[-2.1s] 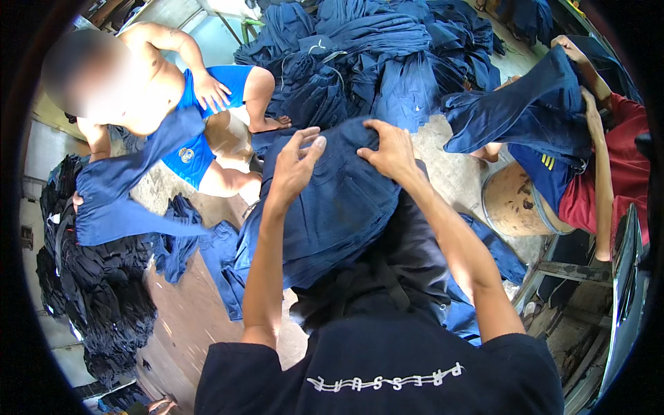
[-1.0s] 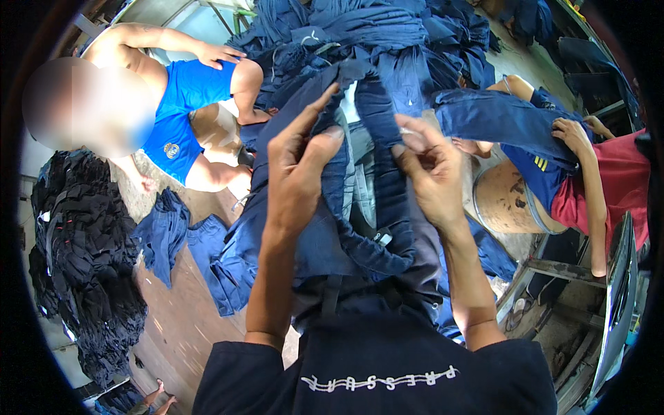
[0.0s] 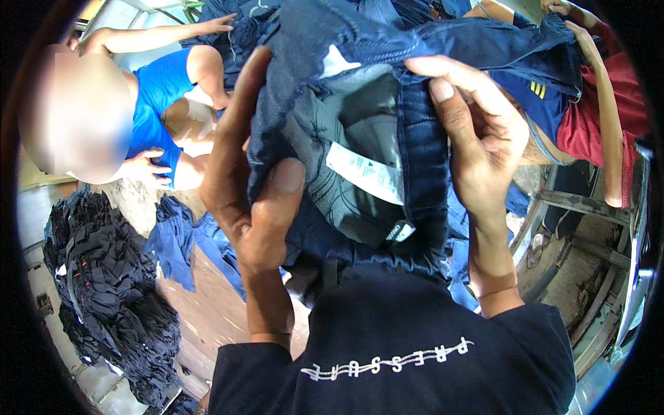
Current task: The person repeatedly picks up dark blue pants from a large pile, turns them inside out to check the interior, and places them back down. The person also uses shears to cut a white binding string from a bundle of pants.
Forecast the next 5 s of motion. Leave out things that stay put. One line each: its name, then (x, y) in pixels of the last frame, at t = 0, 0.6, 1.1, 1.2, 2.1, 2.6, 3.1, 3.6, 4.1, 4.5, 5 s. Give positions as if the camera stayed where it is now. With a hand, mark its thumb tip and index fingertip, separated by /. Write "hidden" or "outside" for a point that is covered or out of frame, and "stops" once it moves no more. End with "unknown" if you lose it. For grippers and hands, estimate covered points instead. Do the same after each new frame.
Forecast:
dark blue pants: (353, 145) (413, 142) (507, 175) (526, 191) (490, 193) stops
dark blue pants: hidden hidden (286, 158) (286, 158) (286, 158) (286, 158) (302, 175) (277, 164) (353, 179) (381, 170) (413, 168)
left hand: (290, 174)/(247, 68) (391, 213)/(276, 24) (400, 148)/(397, 104) (363, 146)/(356, 114) (342, 148)/(336, 118) (320, 150)/(302, 121) (285, 100)/(271, 90) (298, 102)/(279, 66) (364, 106)/(363, 90) (408, 136)/(384, 132) (420, 119)/(435, 89)
right hand: (431, 86)/(413, 62) (493, 88)/(500, 49) (564, 193)/(579, 167) (588, 219)/(599, 201) (455, 194)/(455, 182) (356, 97)/(367, 83) (325, 115)/(325, 95) (335, 119)/(349, 80) (463, 51)/(453, 40) (465, 79)/(456, 69) (509, 134)/(521, 71)

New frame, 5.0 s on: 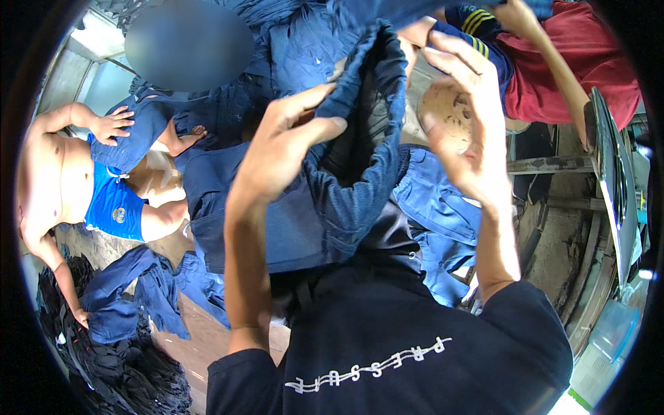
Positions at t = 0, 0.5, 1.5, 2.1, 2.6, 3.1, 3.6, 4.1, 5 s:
dark blue pants: (327, 176) (437, 163) (452, 262) stops
dark blue pants: hidden hidden (264, 205) (264, 205) (228, 208) (258, 200) (258, 202) (348, 225) (541, 191)
left hand: (341, 127)/(354, 94) (321, 100)/(332, 78) (246, 160)/(243, 144) (223, 194)/(215, 174) (226, 159)/(192, 146) (216, 159)/(232, 163) (205, 163)/(229, 166) (338, 121)/(354, 126) (271, 162)/(268, 145)
right hand: (428, 117)/(421, 52) (503, 156)/(520, 141) (435, 235)/(442, 226) (268, 162)/(288, 145) (252, 212)/(233, 192) (311, 146)/(306, 110) (324, 162)/(320, 125) (386, 177)/(338, 170) (574, 198)/(580, 198)

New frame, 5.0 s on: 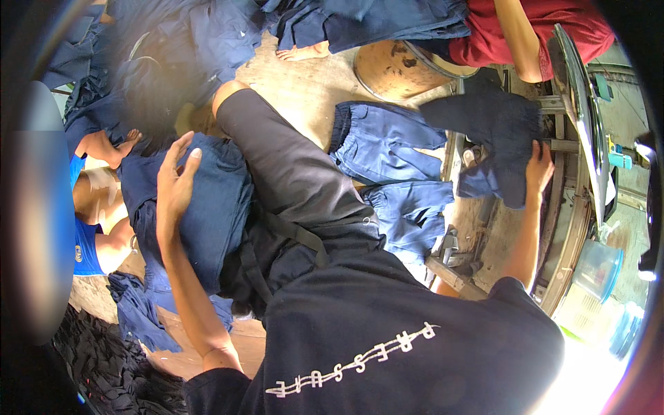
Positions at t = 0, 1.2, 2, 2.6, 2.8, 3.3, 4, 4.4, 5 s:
dark blue pants: (498, 135) (284, 310) stops
dark blue pants: (207, 207) (207, 207) (152, 208) (205, 191) (217, 204) (183, 226) (172, 222) (172, 216) (150, 210)
left hand: (196, 152)/(192, 134) (167, 205)/(140, 199) (174, 240)/(140, 241) (204, 203)/(161, 200) (204, 211)/(160, 208) (168, 234)/(140, 227) (144, 209)/(147, 189) (123, 213)/(137, 206) (112, 115)/(136, 117)
right hand: (536, 141)/(543, 141) (178, 143)/(206, 132) (161, 154)/(153, 78) (237, 107)/(254, 77) (234, 108)/(250, 82) (217, 234)/(169, 212) (179, 184)/(148, 148) (198, 128)/(179, 105) (191, 186)/(115, 173)

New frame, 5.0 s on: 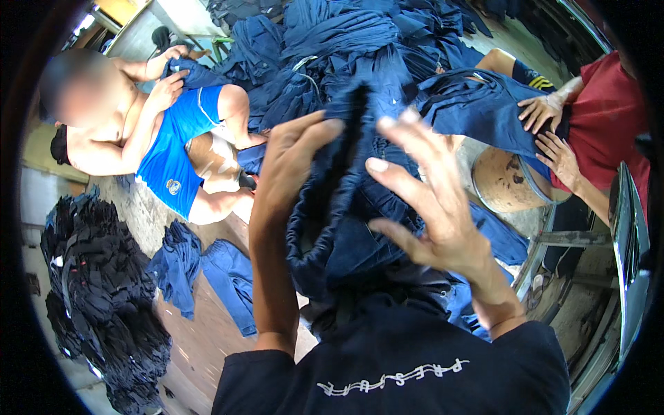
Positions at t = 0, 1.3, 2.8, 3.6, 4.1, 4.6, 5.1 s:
dark blue pants: (337, 202) (472, 310) hidden hidden hidden hidden (475, 308)
dark blue pants: hidden (408, 220) (306, 215) (315, 209) (320, 204) (357, 207) (506, 198)
left hand: (339, 126)/(349, 138) (478, 375)/(482, 375) (348, 166)/(333, 158) (283, 161)/(290, 149) (262, 176)/(285, 146) (325, 135)/(336, 122) (339, 129)/(349, 113)
right hand: (391, 206)/(366, 170) (452, 319)/(464, 316) (347, 216)/(340, 188) (395, 165)/(394, 133) (403, 177)/(405, 163) (404, 210)/(400, 167) (554, 210)/(560, 205)

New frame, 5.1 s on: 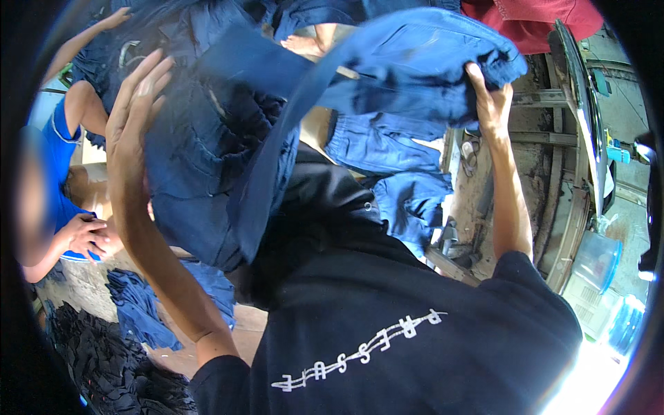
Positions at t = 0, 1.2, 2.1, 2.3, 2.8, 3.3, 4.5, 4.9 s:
dark blue pants: (399, 73) (375, 126) stops
dark blue pants: (192, 166) (192, 166) (169, 211) (168, 201) (153, 183) (135, 181) (150, 249) (359, 64)
left hand: (144, 89)/(158, 62) (185, 138)/(179, 125) (196, 122)/(193, 128) (176, 130)/(177, 132) (133, 173)/(136, 158) (110, 196)/(118, 154) (167, 91)/(194, 44) (143, 118)/(152, 99)
right hand: (469, 73)/(473, 67) (327, 77)/(323, 67) (217, 103)/(211, 93) (206, 115)/(206, 85) (199, 108)/(180, 77) (169, 54)/(159, 45) (221, 152)/(161, 106) (449, 65)/(463, 44)

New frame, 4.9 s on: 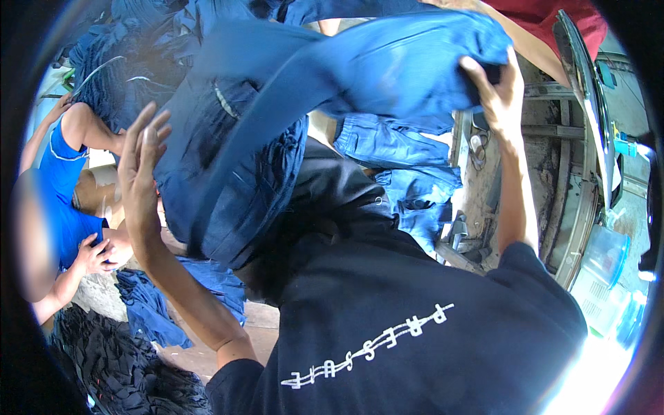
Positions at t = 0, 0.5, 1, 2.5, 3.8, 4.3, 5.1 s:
dark blue pants: (379, 73) (498, 183) (418, 202) stops
dark blue pants: (244, 182) (244, 182) (244, 182) (195, 176) (281, 167) (453, 99) (395, 127)
left hand: (148, 128)/(157, 107) (239, 127)/(204, 98) (240, 130)/(202, 102) (206, 129)/(186, 113) (109, 161)/(139, 72) (211, 154)/(190, 130) unknown
right hand: (464, 67)/(477, 45) (514, 183)/(520, 177) (417, 145)/(418, 139) (221, 103)/(194, 84) (320, 68)/(296, 39) (513, 117)/(514, 109) (406, 105)/(411, 102)

